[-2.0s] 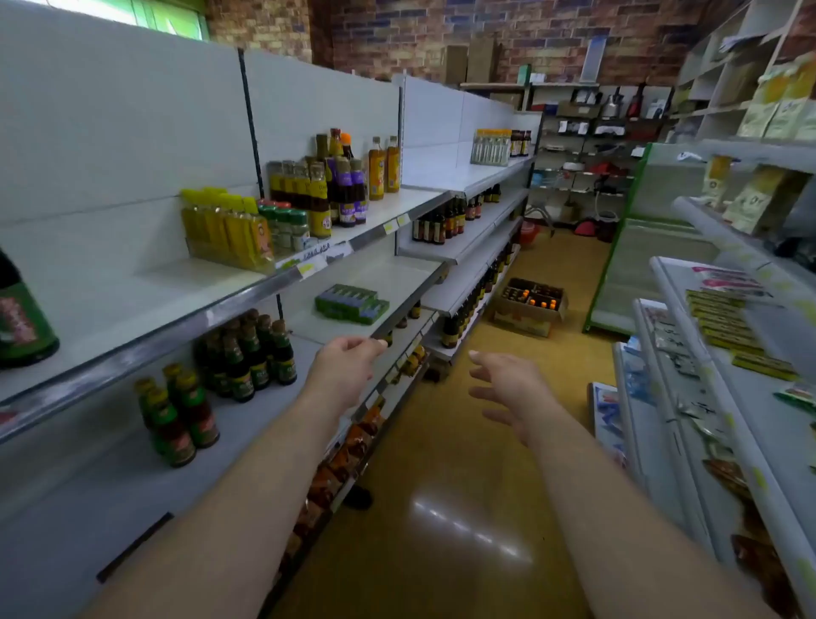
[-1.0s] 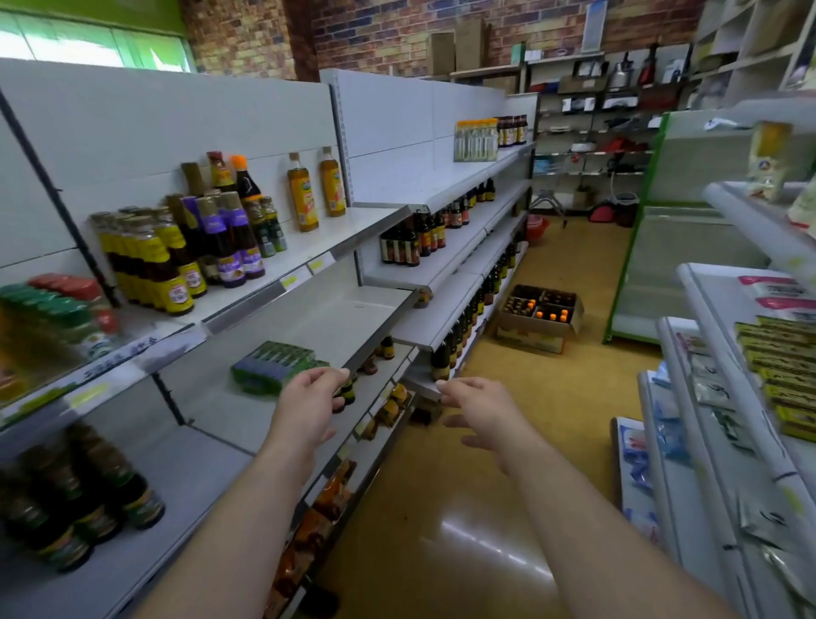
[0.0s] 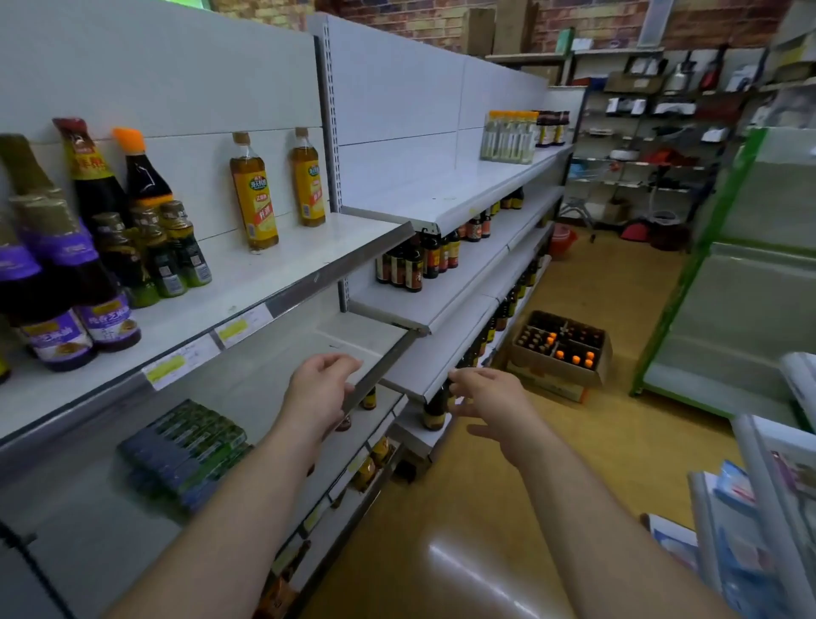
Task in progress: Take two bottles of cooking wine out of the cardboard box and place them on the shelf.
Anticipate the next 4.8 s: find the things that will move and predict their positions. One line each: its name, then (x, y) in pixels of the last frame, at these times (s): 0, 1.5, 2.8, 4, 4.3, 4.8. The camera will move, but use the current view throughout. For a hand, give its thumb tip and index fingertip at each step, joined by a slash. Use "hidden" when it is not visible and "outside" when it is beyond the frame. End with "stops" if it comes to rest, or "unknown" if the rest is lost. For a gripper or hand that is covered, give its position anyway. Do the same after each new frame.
yellow-label cooking wine bottle: (252, 195) (252, 195) (252, 195) (251, 193) (252, 186) (275, 177)
left hand: (354, 357)/(352, 355) (389, 191)/(383, 191) (273, 165)/(235, 168) (273, 192)/(245, 186) (271, 186)/(249, 178) (293, 173)/(270, 168)
right hand: (451, 370)/(452, 376) (430, 202)/(429, 208) (321, 164)/(313, 159) (311, 180)/(301, 173) (311, 178)/(305, 172) (320, 171)/(313, 166)

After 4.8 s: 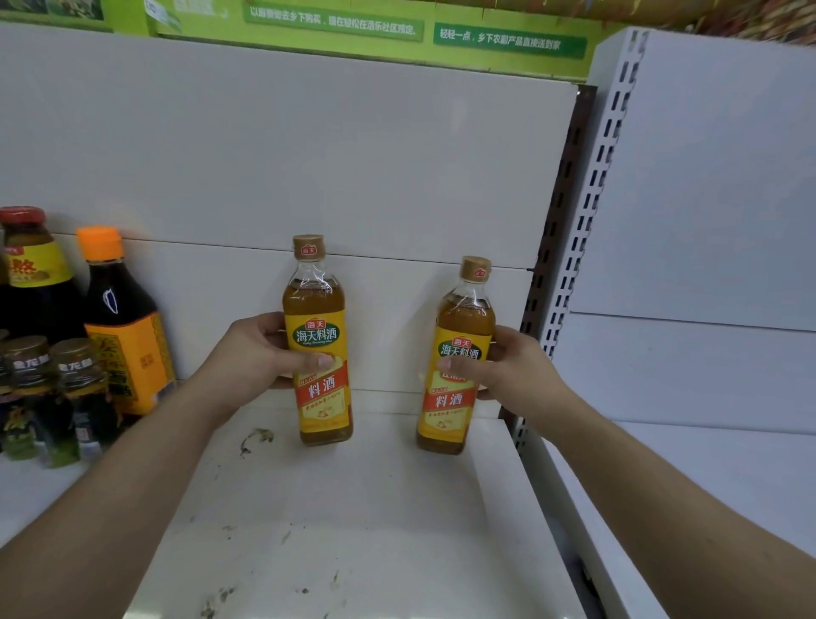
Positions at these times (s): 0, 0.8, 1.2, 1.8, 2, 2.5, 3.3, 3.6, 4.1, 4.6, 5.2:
yellow-label cooking wine bottle: (318, 347) (446, 374) (517, 377) (611, 385) (626, 390) (633, 388) (625, 369) stops
yellow-label cooking wine bottle: (456, 361) (565, 375) (643, 386) (724, 400) (730, 400) (734, 395) (694, 371) (684, 367) (679, 365) (676, 363) (672, 366)
left hand: (334, 358)/(323, 328) (496, 394)/(436, 347) (550, 392)/(513, 351) (643, 397)/(603, 362) (657, 404)/(618, 370) (661, 406)/(622, 372) (649, 379)/(608, 352) (639, 375)/(604, 355) (639, 373)/(600, 354) (641, 373)/(606, 357) (638, 421)/(582, 404)
right hand: (442, 363)/(456, 341) (561, 379)/(561, 350) (642, 389)/(632, 357) (726, 400)/(712, 369) (731, 400)/(718, 371) (731, 396)/(724, 370) (694, 369)/(696, 349) (685, 363)/(694, 350) (680, 364)/(692, 352) (674, 365)/(691, 356) (709, 392)/(700, 404)

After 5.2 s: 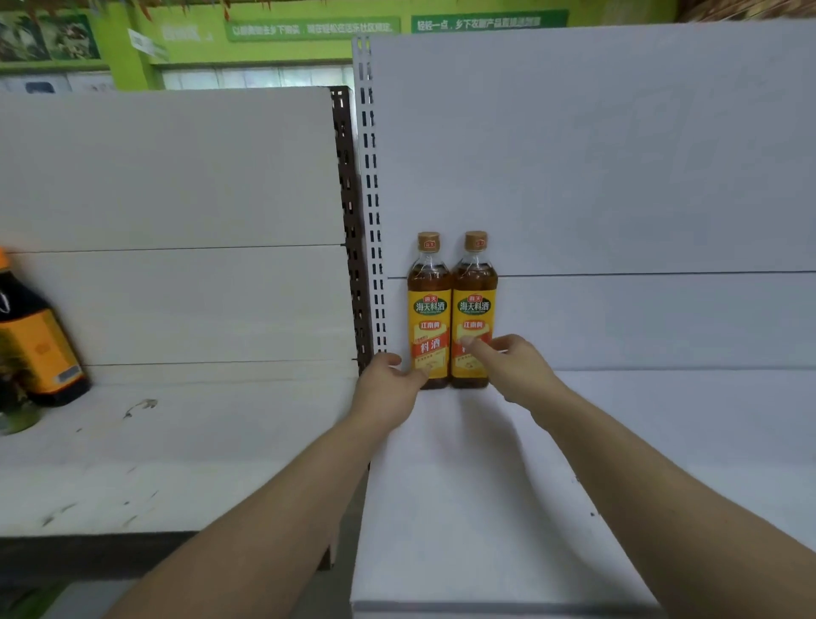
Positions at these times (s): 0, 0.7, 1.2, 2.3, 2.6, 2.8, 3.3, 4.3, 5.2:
left hand: (425, 362)/(397, 355) (486, 478)/(469, 450) outside outside outside outside outside outside outside
right hand: (468, 332)/(484, 345) (586, 478)/(597, 485) outside unknown

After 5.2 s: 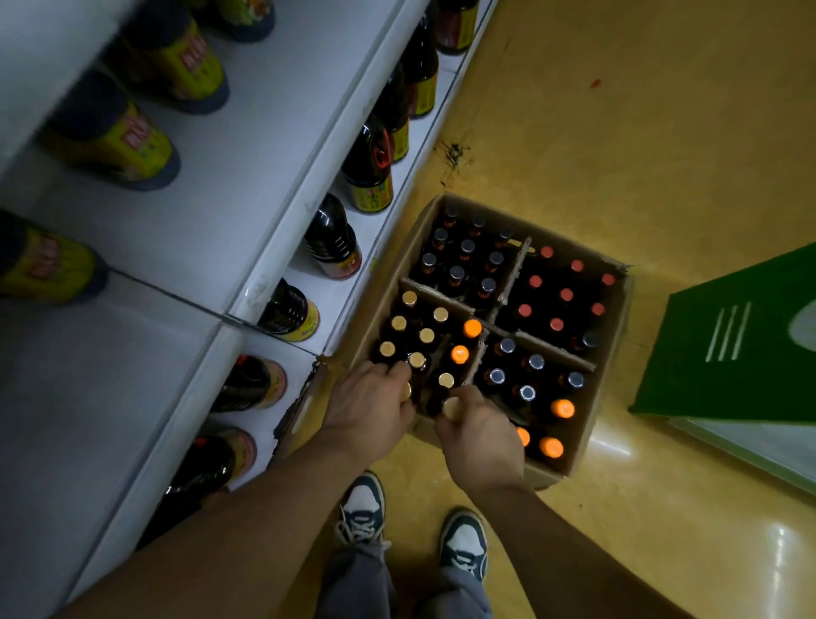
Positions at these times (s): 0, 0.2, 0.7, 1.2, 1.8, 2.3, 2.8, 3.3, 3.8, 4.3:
yellow-label cooking wine bottle: (405, 393) (409, 400) (438, 494) hidden hidden hidden hidden hidden hidden hidden
yellow-label cooking wine bottle: (450, 408) (459, 414) (555, 515) hidden hidden hidden hidden hidden hidden hidden
left hand: (409, 395)/(407, 382) (411, 406)/(408, 387) (447, 501)/(421, 435) unknown
right hand: (443, 411)/(452, 396) (454, 419)/(464, 398) (561, 514)/(566, 449) unknown

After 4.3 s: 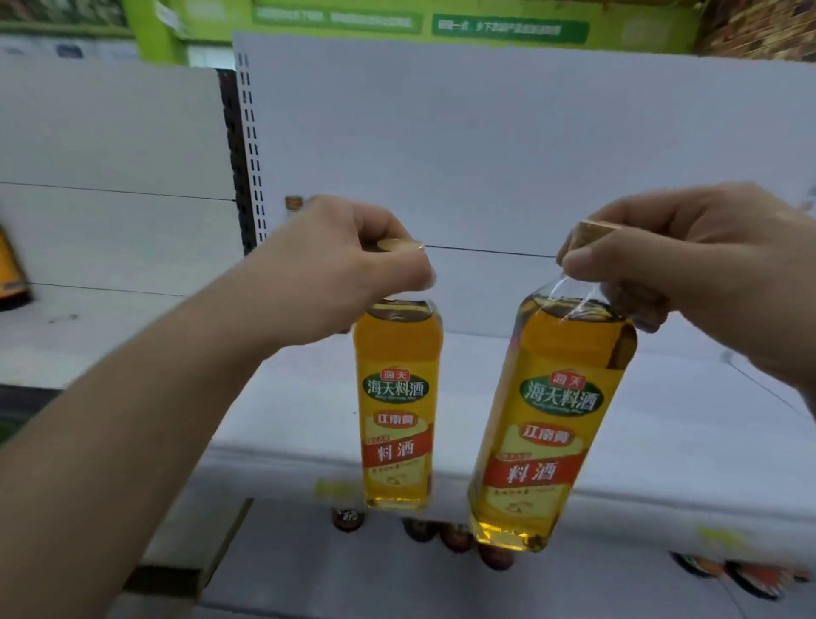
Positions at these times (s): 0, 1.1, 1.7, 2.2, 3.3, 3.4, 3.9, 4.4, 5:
yellow-label cooking wine bottle: (396, 387) (348, 298) (354, 302) (358, 302) (373, 281) (372, 279) (367, 270) stops
yellow-label cooking wine bottle: (555, 398) (412, 309) (419, 315) (419, 313) (414, 290) (414, 289) (407, 281) stops
left hand: (434, 267)/(423, 278) (371, 232)/(366, 237) (360, 329)/(355, 319) (360, 327)/(358, 314) (374, 303)/(360, 295) (374, 300)/(359, 295) (369, 289)/(353, 299) (371, 287)/(353, 300) (379, 294)/(376, 297)
right hand: (584, 242)/(549, 247) (406, 237)/(414, 248) (401, 337)/(419, 309) (402, 334)/(419, 308) (401, 307)/(417, 292) (401, 305)/(417, 291) (399, 296)/(417, 286) (397, 291)/(415, 283) (417, 298)/(428, 308)

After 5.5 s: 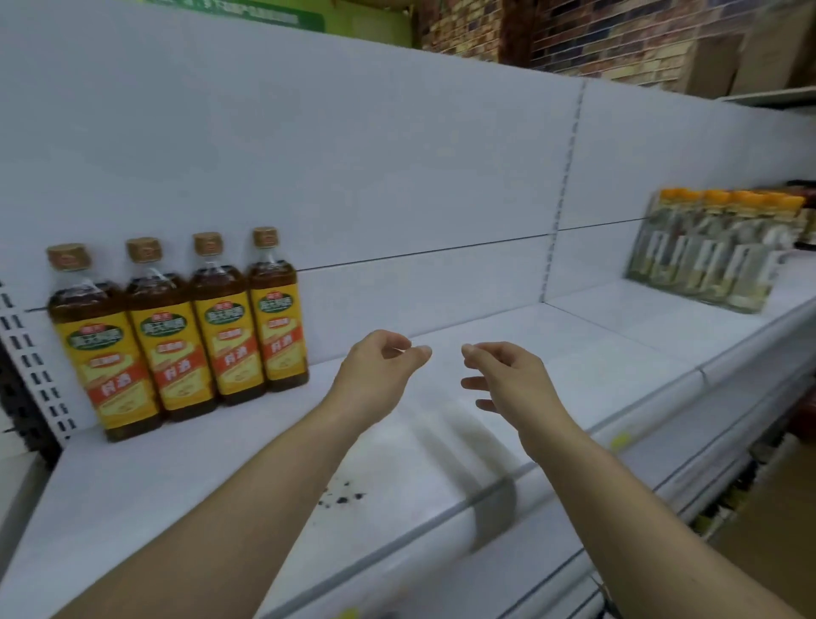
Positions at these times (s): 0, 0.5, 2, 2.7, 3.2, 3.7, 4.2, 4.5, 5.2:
left hand: (424, 338)/(411, 340) (730, 441)/(717, 436) outside outside outside outside outside outside outside/(756, 617)
right hand: (467, 346)/(468, 353) (782, 420)/(774, 426) outside outside outside outside outside outside outside

